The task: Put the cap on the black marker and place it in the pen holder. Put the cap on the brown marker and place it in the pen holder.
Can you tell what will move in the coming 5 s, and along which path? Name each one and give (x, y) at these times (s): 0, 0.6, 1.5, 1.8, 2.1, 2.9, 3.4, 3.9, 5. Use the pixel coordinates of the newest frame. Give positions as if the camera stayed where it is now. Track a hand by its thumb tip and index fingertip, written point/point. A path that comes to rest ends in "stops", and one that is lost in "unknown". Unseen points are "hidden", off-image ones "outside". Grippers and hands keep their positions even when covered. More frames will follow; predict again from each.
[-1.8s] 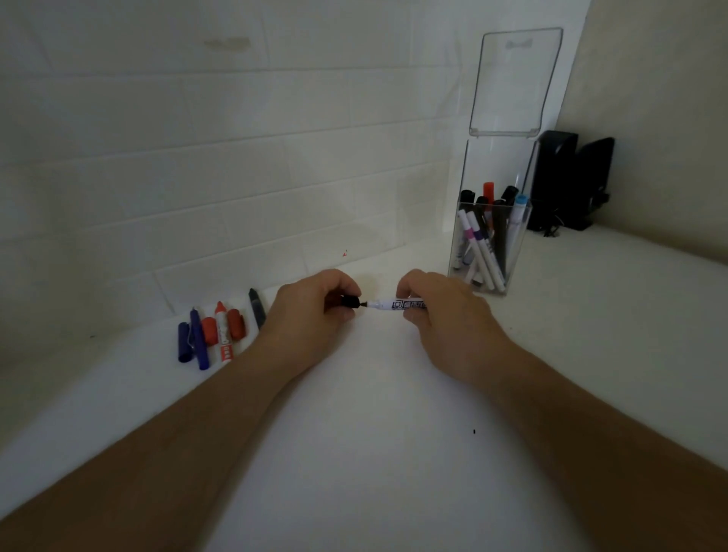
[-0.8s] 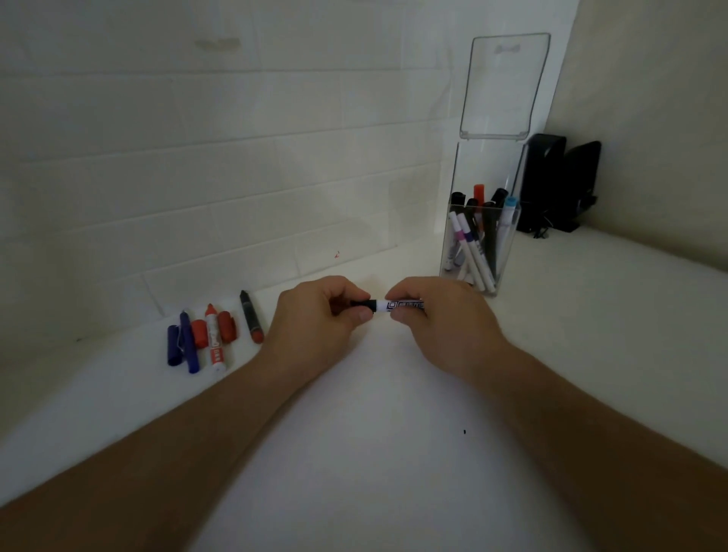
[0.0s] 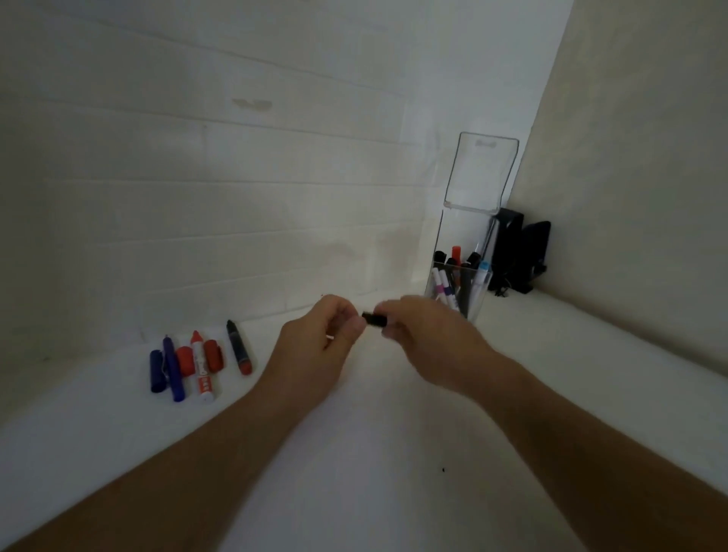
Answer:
black marker cap: (375, 320) (458, 232) hidden hidden hidden hidden hidden hidden hidden
dark-barreled brown marker: (239, 347) (239, 347) (236, 345) (295, 352) (357, 355) (377, 333) (360, 340) (366, 346) (439, 259)
reddish-brown marker cap: (213, 355) (213, 355) (213, 355) (213, 355) (239, 350) (306, 338) (314, 340) (326, 345) (419, 246)
left hand: (359, 320)/(357, 325) (377, 334)/(381, 335) (189, 303)/(195, 316) (217, 339)/(212, 350) (254, 356)/(238, 341) (309, 354)/(314, 340) (315, 352)/(324, 336) (338, 351)/(350, 336) (365, 341)/(367, 311)
right hand: (382, 323)/(372, 319) (451, 239)/(457, 220) (223, 359)/(219, 345) (280, 352)/(288, 353) (344, 362)/(348, 366) (377, 334)/(378, 317) (360, 344)/(354, 333) (357, 348)/(352, 338) (419, 260)/(414, 247)

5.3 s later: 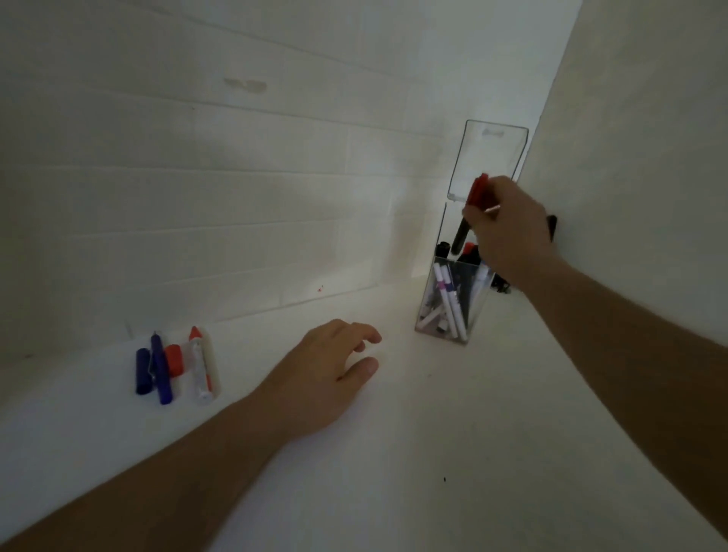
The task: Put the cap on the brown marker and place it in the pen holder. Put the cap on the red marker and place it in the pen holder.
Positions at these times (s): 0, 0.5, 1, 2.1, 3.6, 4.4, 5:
dark-barreled brown marker: (463, 231) (449, 255) hidden hidden hidden hidden hidden
reddish-brown marker cap: (478, 192) (444, 228) (453, 232) (457, 271) stops
white-barreled red marker: (200, 364) (200, 364) (200, 364) (190, 371) (387, 325) (373, 339) (370, 348)
bright red marker cap: (174, 360) (174, 360) (174, 360) (174, 360) (326, 333) (319, 336) (338, 344)
left hand: (371, 359)/(381, 339) (372, 367)/(380, 340) (372, 370)/(379, 344) (160, 312)/(174, 310) (320, 348)/(329, 336) (313, 342)/(330, 333) (336, 340)/(348, 339)
right hand: (470, 206)/(476, 187) (449, 239)/(448, 205) (450, 231)/(454, 222) (185, 381)/(180, 376) (398, 348)/(390, 300) (370, 340)/(362, 327) (355, 343)/(350, 337)

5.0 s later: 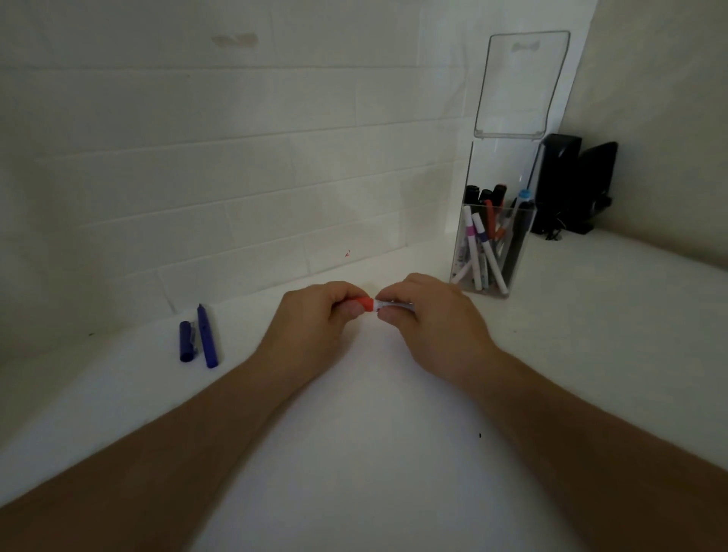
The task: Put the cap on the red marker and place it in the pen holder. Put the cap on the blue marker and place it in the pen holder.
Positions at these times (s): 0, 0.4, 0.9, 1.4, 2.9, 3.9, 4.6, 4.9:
white-barreled red marker: (395, 306) (402, 305) (449, 254) (499, 200) (504, 245) stops
bright red marker cap: (362, 305) (372, 305) (406, 226) (501, 148) (510, 216) stops
blue pen: (207, 336) (207, 336) (207, 336) (207, 336) (244, 315) (448, 281) (417, 304) (414, 307)
blue pen cap with clip: (187, 340) (187, 340) (187, 340) (187, 340) (187, 340) (332, 294) (358, 301) (368, 306)
left hand: (360, 301)/(372, 299) (372, 306)/(380, 297) (368, 291)/(365, 270) (387, 308)/(391, 293) (185, 319)/(176, 319) (340, 299)/(348, 276) (354, 313)/(374, 298) (372, 311)/(386, 298)
right hand: (380, 303)/(376, 298) (382, 302)/(377, 290) (418, 238)/(402, 225) (497, 168)/(499, 125) (241, 341)/(245, 331) (466, 297)/(450, 282) (422, 304)/(406, 288) (420, 307)/(405, 288)

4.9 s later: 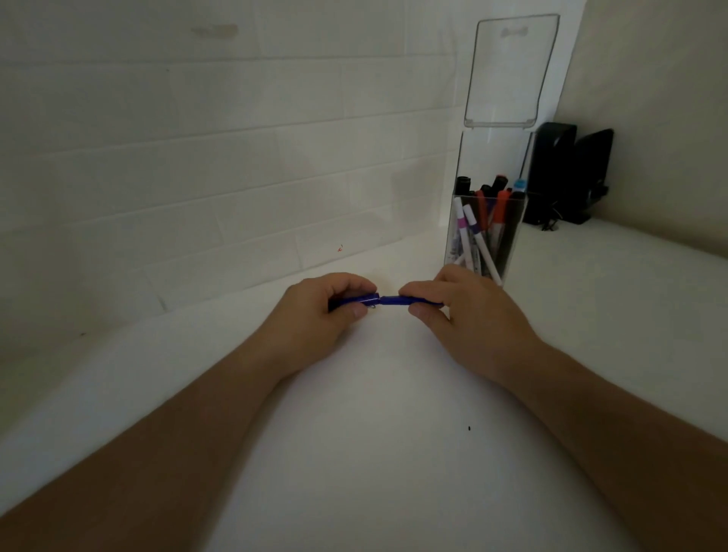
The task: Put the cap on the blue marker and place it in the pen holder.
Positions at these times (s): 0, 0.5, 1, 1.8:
blue pen: (406, 300) (418, 304) (431, 299) (507, 143)
blue pen cap with clip: (356, 300) (380, 308) (395, 303) (530, 66)
left hand: (363, 306)/(376, 292) (375, 288)/(381, 309) (387, 297)/(383, 303) (387, 318)/(396, 299)
right hand: (410, 301)/(396, 282) (400, 304)/(395, 299) (408, 299)/(401, 292) (517, 110)/(547, 39)

